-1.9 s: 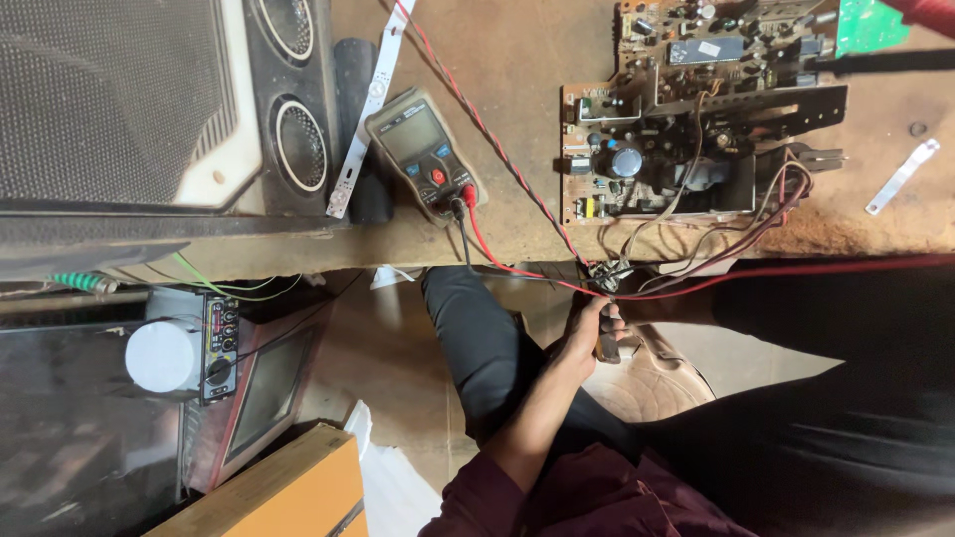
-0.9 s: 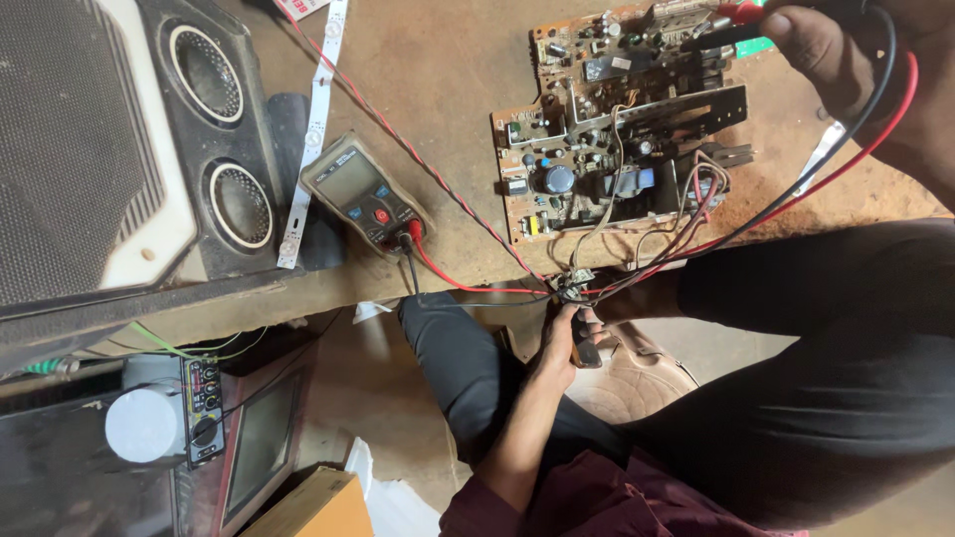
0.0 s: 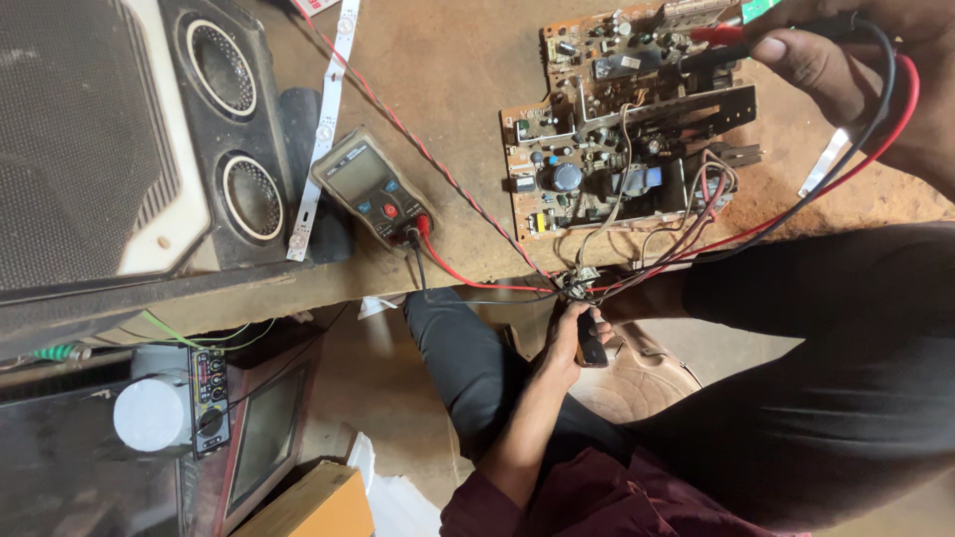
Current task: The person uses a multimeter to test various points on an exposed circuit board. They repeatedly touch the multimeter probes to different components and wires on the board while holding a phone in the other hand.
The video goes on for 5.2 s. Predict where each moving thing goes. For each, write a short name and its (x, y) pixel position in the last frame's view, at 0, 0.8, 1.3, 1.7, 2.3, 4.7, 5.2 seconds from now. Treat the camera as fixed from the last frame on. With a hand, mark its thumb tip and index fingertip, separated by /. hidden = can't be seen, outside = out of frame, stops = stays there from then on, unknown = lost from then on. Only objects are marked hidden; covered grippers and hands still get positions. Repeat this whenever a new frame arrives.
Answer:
red multimeter probe: (722, 34) (715, 35) (727, 62) (798, 27) (784, 33) hidden hidden
black multimeter probe: (719, 55) (711, 61) (728, 88) (782, 58) (770, 61) hidden hidden
right hand: (768, 44)/(735, 68) (725, 75)/(743, 42) (769, 71)/(776, 65) (812, 16)/(806, 9) (817, 9)/(796, 13) unknown

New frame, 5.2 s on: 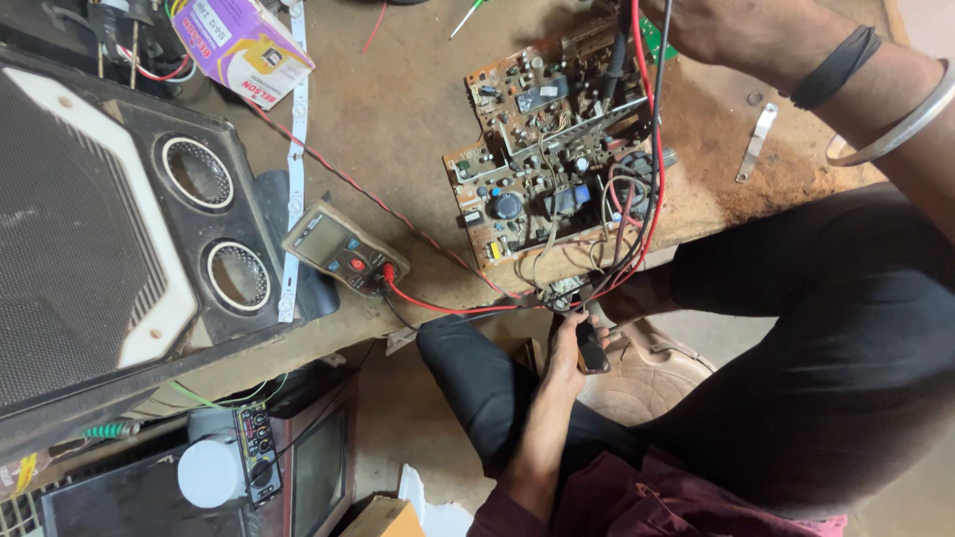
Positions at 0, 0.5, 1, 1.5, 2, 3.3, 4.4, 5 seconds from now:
red multimeter probe: hidden outside (635, 4) (641, 11) outside (652, 10) outside outside
black multimeter probe: hidden (615, 66) (610, 75) (599, 19) outside (600, 48) (626, 39) (624, 37)
black smartphone: (591, 346) (592, 344) (588, 346) (589, 323) (589, 317) (583, 343) stops

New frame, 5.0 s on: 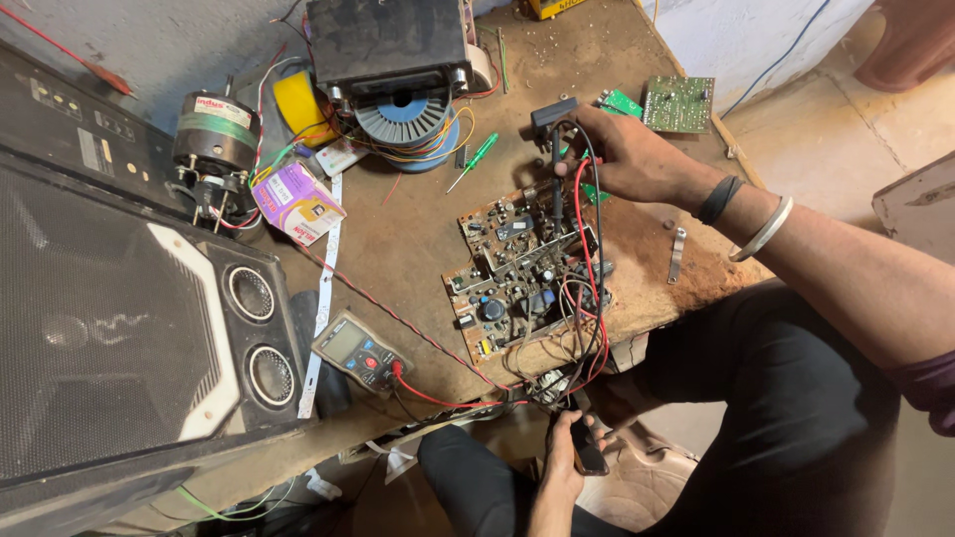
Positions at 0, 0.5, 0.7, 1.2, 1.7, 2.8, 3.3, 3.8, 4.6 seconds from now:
red multimeter probe: (586, 161) (586, 162) (586, 163) (608, 152) (640, 165) (627, 147) (649, 122) (671, 99) (511, 232)
black multimeter probe: (558, 191) (560, 192) (557, 193) (541, 191) (516, 203) stops
right hand: (559, 175)/(537, 131) (560, 175)/(538, 129) (558, 174)/(539, 131) (593, 142)/(578, 111) (587, 147)/(544, 123) (604, 157)/(566, 131) (629, 153)/(623, 101) (635, 93)/(663, 109) (523, 240)/(501, 231)

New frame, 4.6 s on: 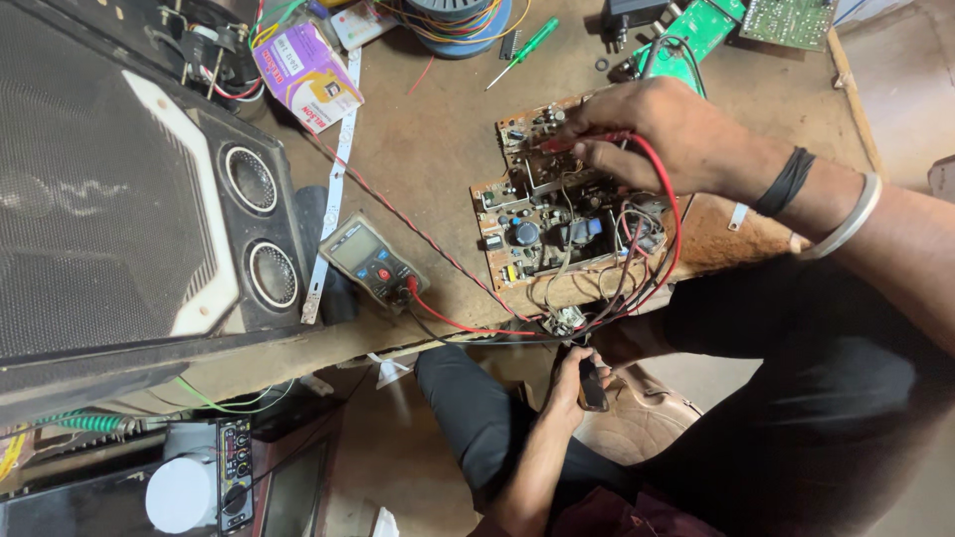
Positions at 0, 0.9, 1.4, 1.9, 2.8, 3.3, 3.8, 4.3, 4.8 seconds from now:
red multimeter probe: (575, 142) (544, 131) (537, 125) (561, 107) (573, 143) (558, 153) (560, 154) (575, 148) (565, 153)
right hand: (587, 153)/(561, 139) (552, 208)/(546, 157) (544, 206)/(549, 155) (572, 184)/(568, 139) (590, 153)/(597, 134) (578, 171)/(576, 147) (579, 169)/(577, 143) (594, 168)/(574, 133) (591, 179)/(558, 141)

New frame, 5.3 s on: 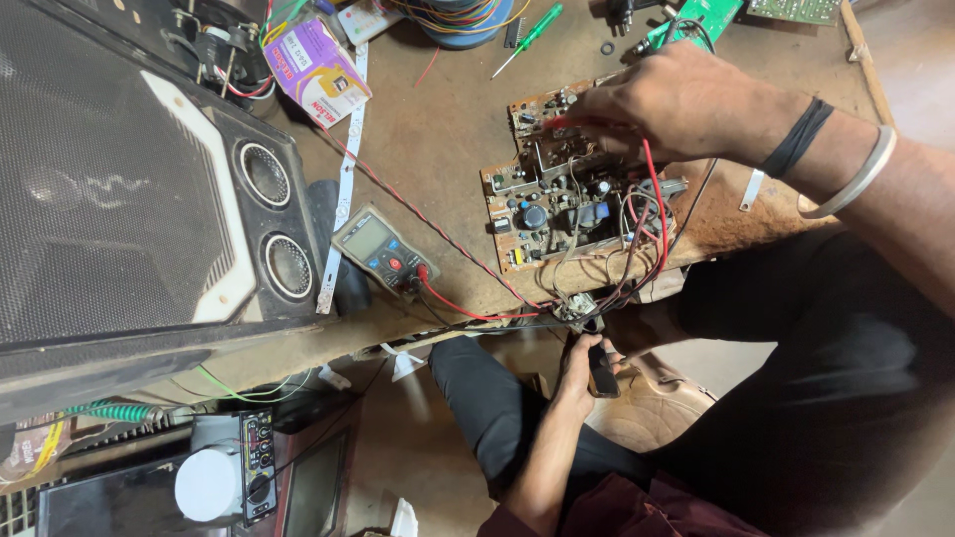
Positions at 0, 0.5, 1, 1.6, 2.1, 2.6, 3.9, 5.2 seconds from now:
red multimeter probe: (567, 122) (555, 128) (548, 130) (544, 130) (541, 133) (558, 120) hidden hidden
black smartphone: (601, 368) (602, 369) (601, 369) (601, 368) (601, 368) (602, 369) (588, 346) (589, 351)
right hand: (602, 150)/(573, 111) (578, 150)/(561, 123) (576, 157)/(553, 126) (575, 161)/(558, 132) (569, 160)/(549, 135) (577, 150)/(558, 122) (598, 151)/(595, 114) (613, 139)/(610, 106)

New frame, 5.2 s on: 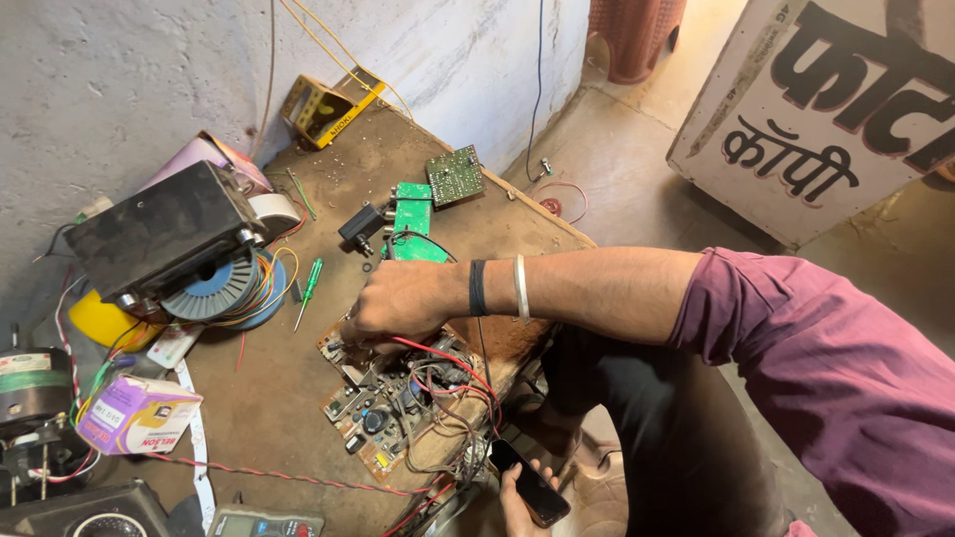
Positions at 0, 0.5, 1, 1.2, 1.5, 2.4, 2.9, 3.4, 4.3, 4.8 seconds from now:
right hand: (378, 352)/(364, 332) (373, 351)/(363, 334) (379, 355)/(362, 334) (379, 353)/(361, 335) (379, 352)/(362, 335) (380, 350)/(368, 330) (382, 350)/(367, 329) (381, 346)/(371, 328) (367, 353)/(345, 338) (364, 356)/(339, 342)

